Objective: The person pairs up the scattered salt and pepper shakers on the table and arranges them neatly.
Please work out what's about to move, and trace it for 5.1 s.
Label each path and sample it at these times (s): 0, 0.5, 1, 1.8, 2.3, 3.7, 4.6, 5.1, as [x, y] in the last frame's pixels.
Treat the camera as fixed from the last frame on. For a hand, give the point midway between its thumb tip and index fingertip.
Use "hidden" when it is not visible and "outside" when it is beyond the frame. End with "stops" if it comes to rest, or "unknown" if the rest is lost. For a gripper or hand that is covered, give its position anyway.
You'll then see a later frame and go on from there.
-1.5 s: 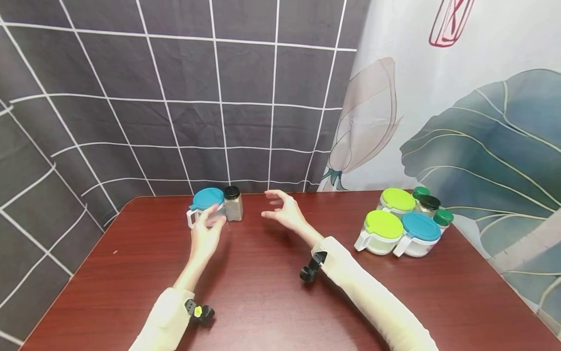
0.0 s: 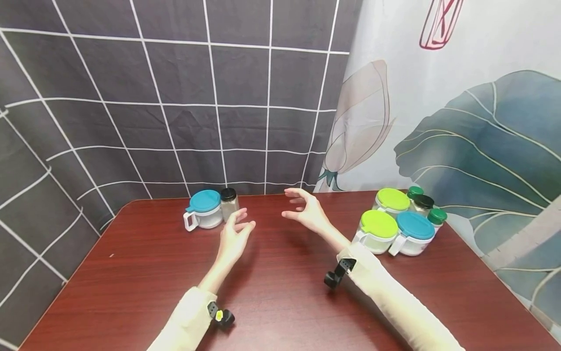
left hand: [252, 216] [263, 216] [272, 216] [292, 217] [300, 217] [326, 218] [339, 221] [343, 224]
right hand: [287, 202] [294, 201] [305, 199] [321, 197] [334, 198] [365, 197] [380, 201] [387, 198]

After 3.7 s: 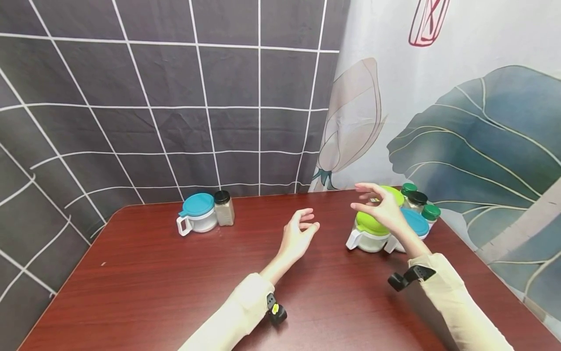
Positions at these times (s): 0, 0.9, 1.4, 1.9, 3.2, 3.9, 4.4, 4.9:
left hand: [321, 218] [334, 221] [337, 223] [340, 226] [350, 232] [355, 231] [360, 233] [362, 234]
right hand: [359, 195] [374, 199] [381, 196] [387, 200] [407, 201] [421, 199] [429, 197] [435, 200]

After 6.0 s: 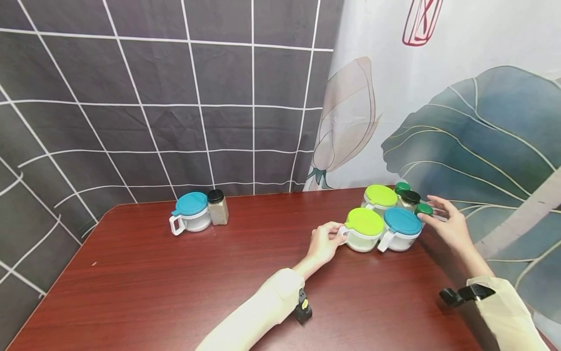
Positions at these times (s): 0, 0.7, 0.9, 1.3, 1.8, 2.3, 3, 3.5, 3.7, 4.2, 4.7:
small glass shaker with green cap: [422, 214] [422, 214] [422, 214] [424, 215] [425, 216] [427, 218] [426, 219] [427, 220] [427, 221] [433, 221] [433, 219]
right hand: [430, 204] [432, 206] [432, 206] [430, 208] [432, 211] [433, 212] [432, 217] [432, 218] [433, 218] [439, 215] [440, 211]

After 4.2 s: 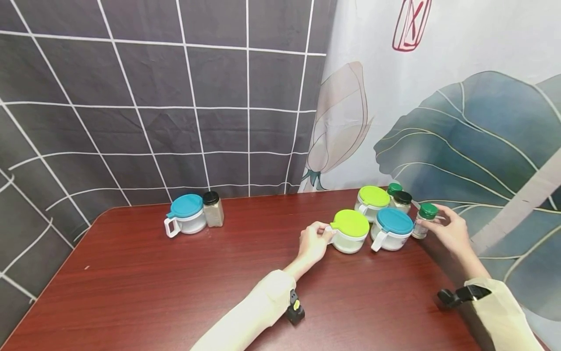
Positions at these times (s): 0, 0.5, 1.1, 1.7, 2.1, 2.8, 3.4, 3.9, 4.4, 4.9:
white seasoning pot with lime-green lid: [350, 231] [348, 231] [346, 230] [344, 227] [341, 227] [337, 225] [330, 225] [325, 224] [319, 224] [313, 223]
small glass shaker with green cap: [424, 220] [424, 218] [427, 214] [426, 208] [423, 205] [410, 200] [393, 201] [381, 204] [370, 204] [359, 203]
left hand: [337, 230] [337, 231] [334, 231] [331, 230] [329, 230] [325, 228] [318, 228] [313, 228] [307, 228] [301, 227]
right hand: [430, 214] [430, 210] [434, 206] [433, 200] [428, 198] [415, 192] [398, 194] [385, 197] [374, 196] [363, 196]

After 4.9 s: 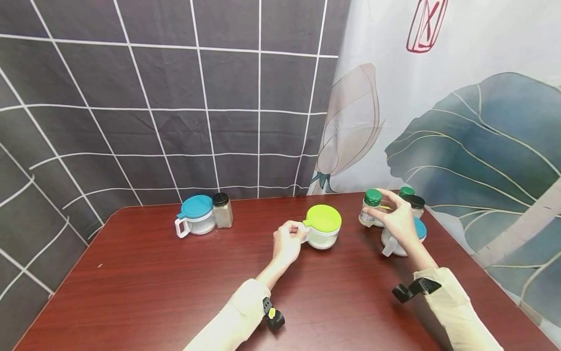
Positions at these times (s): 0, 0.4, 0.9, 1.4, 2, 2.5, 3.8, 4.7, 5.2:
white seasoning pot with lime-green lid: [323, 226] [317, 227] [311, 227] [305, 225] [296, 224] [290, 221] [280, 213] [275, 210] [272, 209]
small glass shaker with green cap: [370, 207] [360, 207] [349, 208] [341, 209] [330, 209] [325, 211] [314, 208] [308, 207] [304, 206]
left hand: [311, 230] [306, 230] [300, 230] [294, 228] [286, 227] [280, 226] [269, 218] [265, 215] [262, 215]
right hand: [375, 199] [364, 198] [353, 200] [344, 202] [333, 203] [328, 204] [316, 201] [310, 200] [305, 200]

